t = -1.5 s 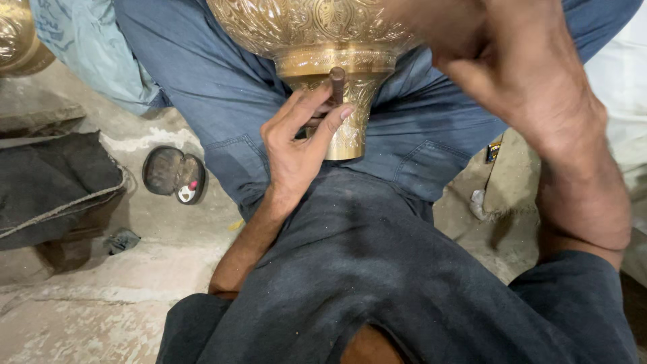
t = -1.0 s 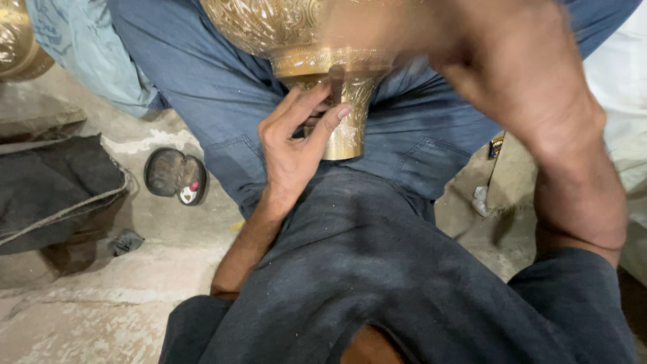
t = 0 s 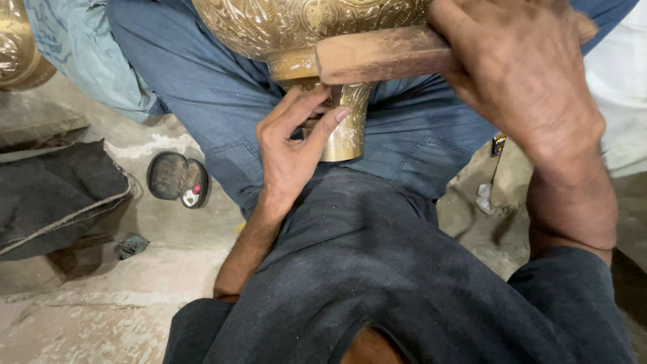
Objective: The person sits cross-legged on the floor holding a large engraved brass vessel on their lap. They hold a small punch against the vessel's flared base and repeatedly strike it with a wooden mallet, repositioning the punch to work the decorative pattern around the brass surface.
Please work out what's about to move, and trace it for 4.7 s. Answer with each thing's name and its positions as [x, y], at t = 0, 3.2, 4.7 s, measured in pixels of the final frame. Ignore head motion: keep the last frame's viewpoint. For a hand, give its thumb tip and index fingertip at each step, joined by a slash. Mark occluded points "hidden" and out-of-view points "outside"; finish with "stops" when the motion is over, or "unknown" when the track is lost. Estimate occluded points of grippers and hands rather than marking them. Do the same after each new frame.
wooden mallet: [414, 53] hidden [458, 77]
small metal punch: [335, 96] [172, 69] [356, 108]
left hand: [345, 113]/[330, 88] [196, 25]/[186, 37] [350, 135]/[348, 105]

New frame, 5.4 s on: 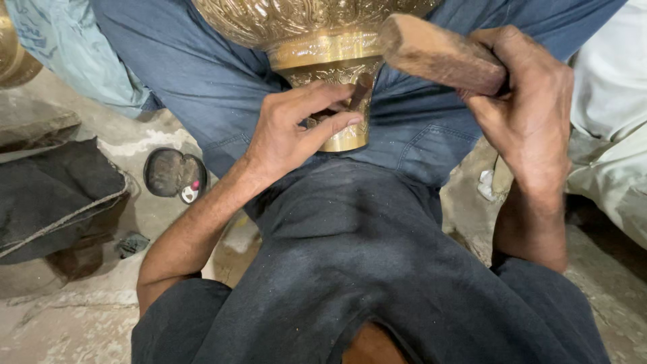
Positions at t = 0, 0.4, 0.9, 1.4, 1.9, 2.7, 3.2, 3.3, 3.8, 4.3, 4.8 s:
wooden mallet: [453, 61] [500, 46] [470, 43] [483, 46] [473, 49] [431, 71] [428, 72] [477, 35] [477, 34] [471, 41] [415, 64]
small metal punch: [359, 93] [360, 96] [358, 97] [361, 94] [360, 93] [354, 96] [346, 96] [352, 88] [350, 88] [353, 91] [346, 95]
right hand: [464, 83]/[480, 52] [468, 87]/[492, 59] [455, 91]/[481, 65] [460, 84]/[487, 63] [462, 78]/[491, 56] [464, 92]/[483, 72] [456, 84]/[475, 63] [459, 78]/[481, 55] [459, 82]/[481, 62] [452, 84]/[480, 59] [448, 89]/[468, 60]

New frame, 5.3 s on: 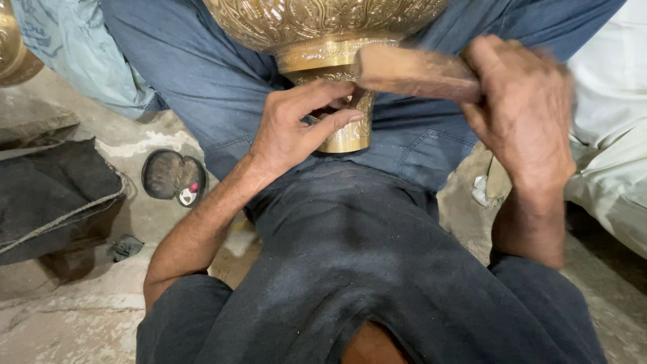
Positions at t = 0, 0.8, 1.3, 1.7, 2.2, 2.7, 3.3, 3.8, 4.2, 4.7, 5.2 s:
wooden mallet: [430, 74] [439, 62] [442, 65] [431, 70] [430, 70] [492, 41] [514, 46] [500, 45] [426, 76] stops
right hand: [460, 84]/[483, 68] [473, 84]/[488, 66] [464, 76]/[485, 62] [465, 75]/[481, 55] [466, 83]/[482, 65] [471, 69]/[484, 61] [461, 77]/[484, 61] [470, 79]/[480, 59] [464, 92]/[476, 67] [470, 80]/[473, 65] [468, 90]/[476, 69]

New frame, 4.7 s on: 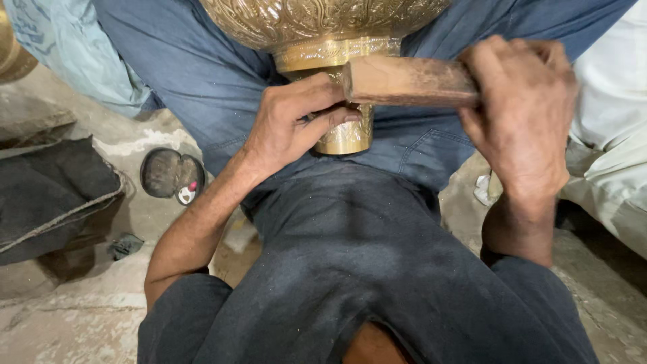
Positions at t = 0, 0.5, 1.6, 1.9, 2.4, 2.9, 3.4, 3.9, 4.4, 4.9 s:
wooden mallet: [427, 82] [426, 80] [435, 50] [418, 48] [420, 71] [413, 72] [407, 74] [408, 66] [403, 78] [394, 79]
small metal punch: [350, 106] [353, 105] [329, 106] [333, 117] hidden hidden hidden hidden hidden hidden
left hand: [352, 118]/[355, 92] [351, 118]/[350, 97] [355, 116]/[331, 99] [357, 113]/[337, 102] [354, 124]/[334, 114] [358, 119]/[338, 115] [355, 120]/[334, 110] [352, 119]/[336, 113] [353, 116]/[334, 115] [352, 119]/[335, 108]
right hand: [474, 81]/[478, 66] [473, 92]/[481, 71] [489, 54]/[490, 25] [504, 13]/outside [491, 36]/outside [488, 38]/[481, 4] [494, 50]/outside [486, 55]/[484, 2] [488, 49]/[484, 5] [477, 43]/[474, 11]

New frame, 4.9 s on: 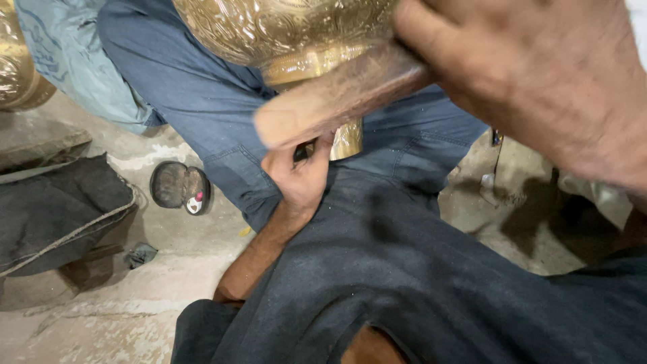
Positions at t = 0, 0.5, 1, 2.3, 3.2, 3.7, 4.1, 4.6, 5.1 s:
wooden mallet: [354, 89] [373, 75] [359, 57] [365, 63] [379, 75] [385, 74] [404, 26] [385, 47] [385, 69]
small metal punch: hidden [311, 135] [311, 135] [311, 128] [310, 132] [312, 133] [324, 107] [327, 105] [328, 113]
left hand: [331, 127]/[313, 118] [333, 127]/[311, 119] [331, 127]/[313, 125] [335, 124]/[317, 112] [335, 124]/[322, 110] [338, 124]/[321, 107] [339, 125]/[321, 106] [339, 123]/[325, 108] [341, 124]/[325, 102]
right hand: [430, 51]/[420, 22] [442, 51]/[435, 18] [435, 68]/[421, 10] [419, 77]/[428, 26] [445, 57]/[436, 28] [433, 69]/[434, 32] [429, 67]/[427, 18] [444, 65]/[439, 18] [439, 74]/[442, 24]

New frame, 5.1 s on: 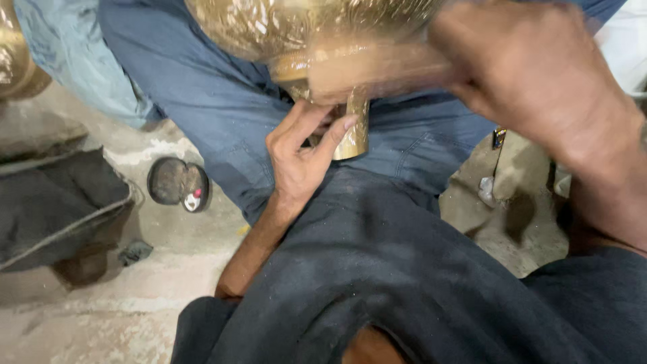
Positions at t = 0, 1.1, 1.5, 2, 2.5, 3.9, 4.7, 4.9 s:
wooden mallet: [399, 66] [430, 48] [419, 71] [431, 74] [450, 80] [436, 79] [447, 75] [432, 78]
small metal punch: [339, 109] [349, 99] [344, 109] [338, 111] [369, 87] [374, 100] [378, 93] [377, 91]
left hand: [351, 121]/[337, 98] [354, 121]/[341, 93] [355, 121]/[341, 102] [344, 120]/[334, 105] [362, 114]/[360, 79] [376, 116]/[376, 89] [374, 114]/[377, 80] [376, 110]/[375, 84]
right hand: [454, 72]/[461, 22] [452, 75]/[463, 36] [463, 79]/[474, 43] [472, 82]/[491, 49] [453, 114]/[470, 92] [463, 92]/[484, 69] [478, 95]/[497, 74] [472, 96]/[487, 80]

